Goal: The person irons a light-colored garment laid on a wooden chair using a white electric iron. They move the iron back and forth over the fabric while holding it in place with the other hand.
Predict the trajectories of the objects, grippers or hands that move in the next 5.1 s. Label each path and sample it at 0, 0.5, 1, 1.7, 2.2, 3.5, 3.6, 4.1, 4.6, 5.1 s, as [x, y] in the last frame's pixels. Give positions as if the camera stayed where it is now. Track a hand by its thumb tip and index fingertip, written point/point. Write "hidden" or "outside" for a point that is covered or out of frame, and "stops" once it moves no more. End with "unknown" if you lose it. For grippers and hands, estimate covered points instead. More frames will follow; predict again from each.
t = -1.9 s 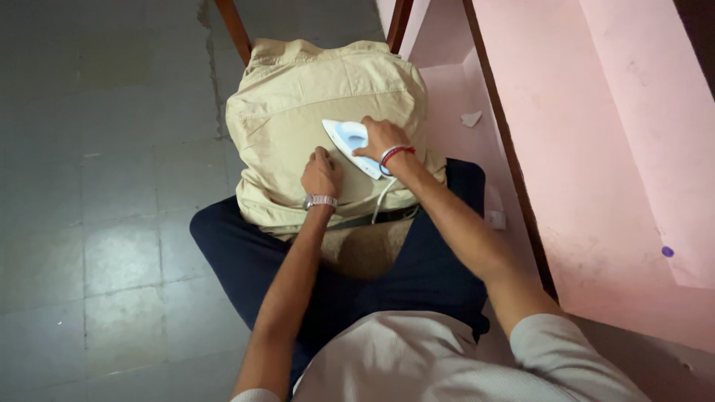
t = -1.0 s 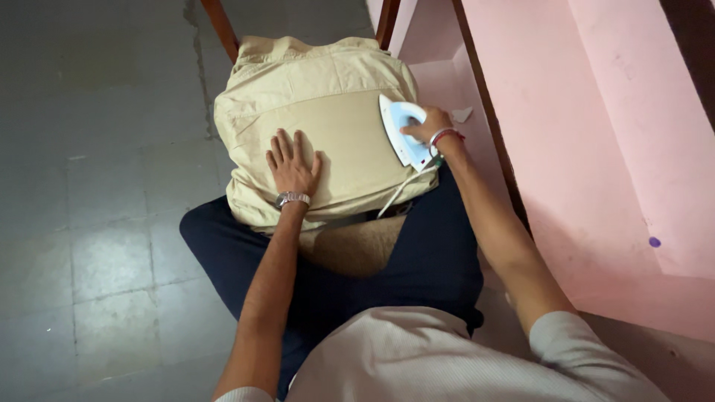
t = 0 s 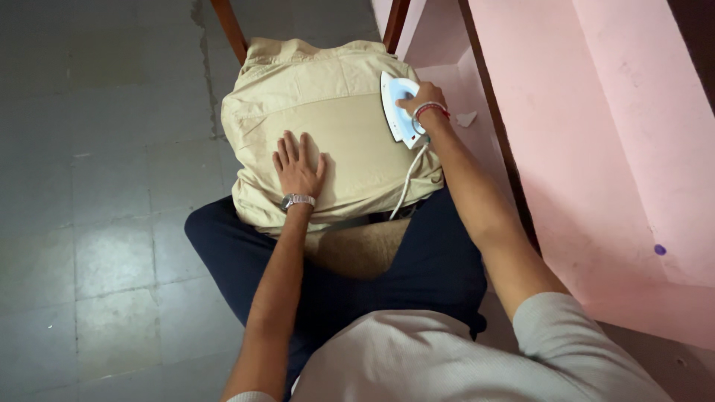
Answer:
white and blue electric iron: [402, 108] [409, 151] [398, 141] [386, 146] [383, 160] [360, 174] [368, 177] [432, 112] [422, 94] [417, 94]
left hand: [322, 156]/[301, 133] [321, 156]/[301, 133] [322, 157]/[302, 133] [323, 156]/[303, 133] [323, 155]/[303, 132] [324, 156]/[303, 133] [324, 156]/[304, 133] [296, 150]/[283, 129] [273, 142]/[273, 140] [266, 143]/[265, 144]
right hand: [397, 105]/[411, 96] [406, 150]/[416, 139] [396, 141]/[401, 124] [386, 146]/[398, 132] [384, 161]/[396, 147] [358, 183]/[371, 164] [364, 194]/[365, 196] [420, 144]/[419, 140] [405, 118]/[408, 115] [404, 118]/[407, 116]

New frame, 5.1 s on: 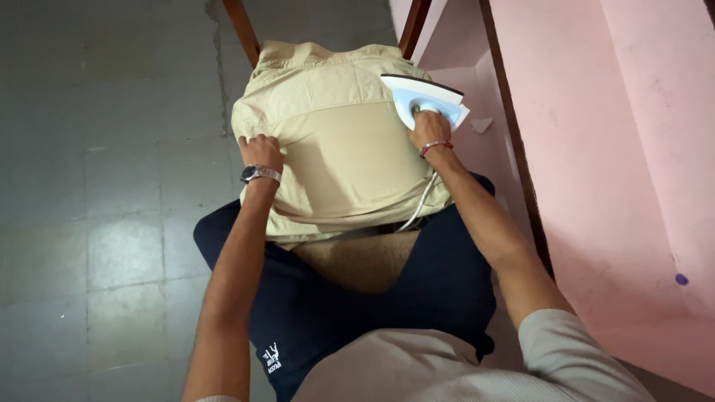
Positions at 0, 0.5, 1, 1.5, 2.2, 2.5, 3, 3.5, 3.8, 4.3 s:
white and blue electric iron: [426, 102] [437, 98] [469, 67] [421, 84] [432, 44] [427, 54] [367, 144] [398, 108] [387, 123] [359, 154]
left hand: [272, 146]/[271, 147] [268, 145]/[267, 146] [261, 122]/[257, 126] [265, 128]/[262, 129] [261, 104]/[254, 86] [299, 169]/[291, 156] [308, 208]/[305, 205] [311, 225]/[305, 222] [321, 192]/[315, 178] [306, 145]/[276, 122]
right hand: [412, 125]/[415, 123] [413, 121]/[424, 119] [437, 88]/[448, 91] [413, 109]/[413, 103] [422, 68]/[420, 59] [415, 76]/[422, 73] [359, 141]/[372, 126] [388, 97]/[407, 89] [378, 115]/[396, 108] [353, 154]/[366, 139]

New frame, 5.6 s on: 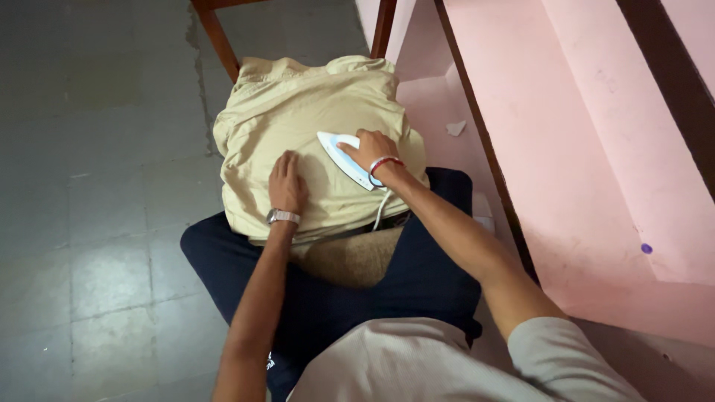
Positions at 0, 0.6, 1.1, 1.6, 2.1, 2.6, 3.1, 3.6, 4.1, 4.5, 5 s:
white and blue electric iron: [351, 159] [349, 160] [343, 167] [339, 152] [334, 139] [339, 133] [333, 144] [340, 144] [337, 150] [328, 157] [309, 154]
left hand: [297, 176]/[293, 153] [298, 171]/[288, 153] [298, 173]/[290, 154] [305, 177]/[293, 152] [307, 165]/[299, 145] [306, 164]/[298, 144] [306, 161]/[297, 143] [306, 161]/[296, 142] [328, 173]/[305, 154] [337, 175]/[318, 164] [308, 145]/[291, 146]
right hand: [339, 146]/[359, 143] [339, 157]/[356, 146] [337, 172]/[353, 154] [329, 149]/[351, 136] [324, 135]/[346, 122] [326, 120]/[350, 116] [324, 143]/[345, 127] [329, 135]/[346, 131] [332, 125]/[333, 142] [323, 144]/[306, 167] [347, 157]/[360, 131]

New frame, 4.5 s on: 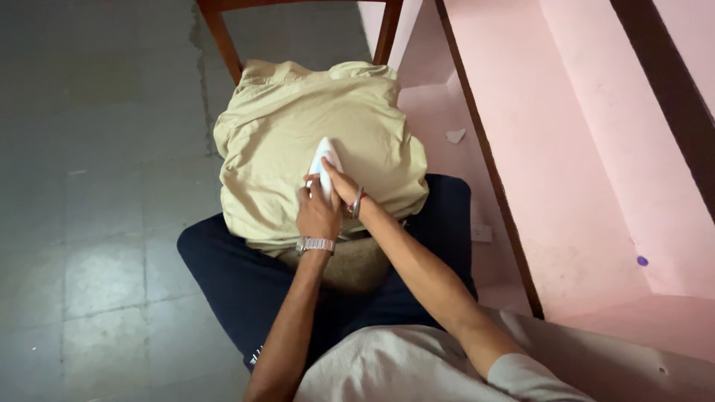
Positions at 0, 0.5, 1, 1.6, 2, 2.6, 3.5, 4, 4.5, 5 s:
white and blue electric iron: [326, 170] [307, 165] [279, 178] [266, 161] [282, 192] [276, 161] [299, 161] [311, 184] [314, 159] [326, 176]
left hand: [335, 188]/[317, 176] [307, 156]/[289, 156] [273, 173]/[252, 169] [259, 154]/[250, 156] [280, 185]/[273, 189] [270, 144]/[263, 156] [299, 150]/[287, 157] [316, 179]/[301, 187] [316, 146]/[300, 157] [333, 171]/[317, 180]
right hand: [322, 156]/[304, 178] [346, 169]/[359, 144] stops

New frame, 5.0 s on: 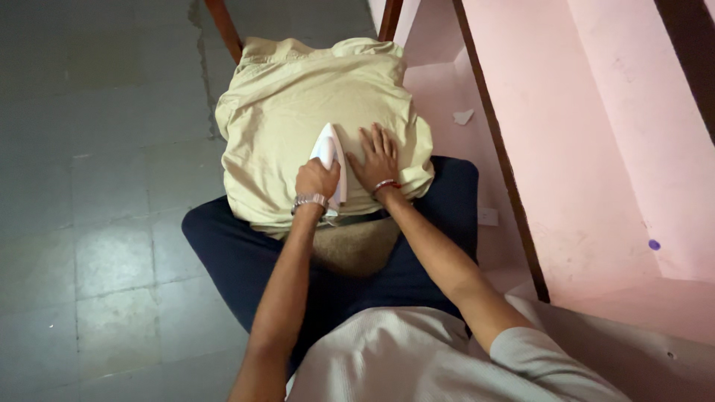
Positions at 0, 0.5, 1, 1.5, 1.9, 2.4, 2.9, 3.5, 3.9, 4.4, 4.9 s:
white and blue electric iron: [330, 165] [308, 129] [303, 138] [299, 149] [289, 137] [294, 148] [290, 138] [302, 140] [325, 140] [327, 135] [323, 129]
left hand: [337, 160]/[321, 169] [307, 110]/[296, 123] [301, 125]/[296, 136] [296, 135]/[295, 146] [284, 120]/[287, 130] [294, 141]/[294, 147] [286, 118]/[290, 130] [303, 120]/[308, 129] [333, 125]/[334, 138] [336, 122]/[335, 134] [332, 105]/[336, 118]

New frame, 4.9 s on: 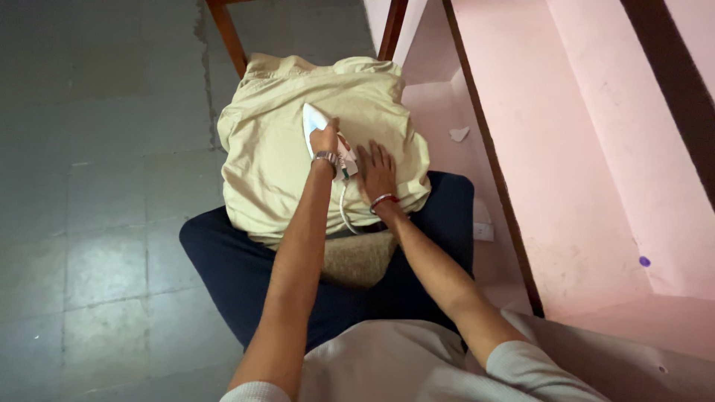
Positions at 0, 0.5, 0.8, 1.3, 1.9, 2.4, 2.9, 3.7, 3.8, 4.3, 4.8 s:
white and blue electric iron: [327, 141] [338, 148] [341, 155] [358, 164] [355, 165] [349, 162] [367, 117] [359, 172] [361, 168] [393, 123] [400, 158]
left hand: [336, 118]/[340, 131] [348, 126]/[348, 144] [346, 129]/[351, 153] [353, 137]/[370, 159] [320, 162]/[301, 142] stops
right hand: [358, 172]/[361, 145] [360, 165]/[361, 145] [362, 167]/[363, 150] [374, 151]/[378, 139] [353, 167]/[360, 137] [354, 170]/[354, 143] [365, 119]/[380, 92] [362, 186]/[371, 157] [361, 181]/[371, 151] [386, 127]/[405, 109] [394, 165]/[411, 140]

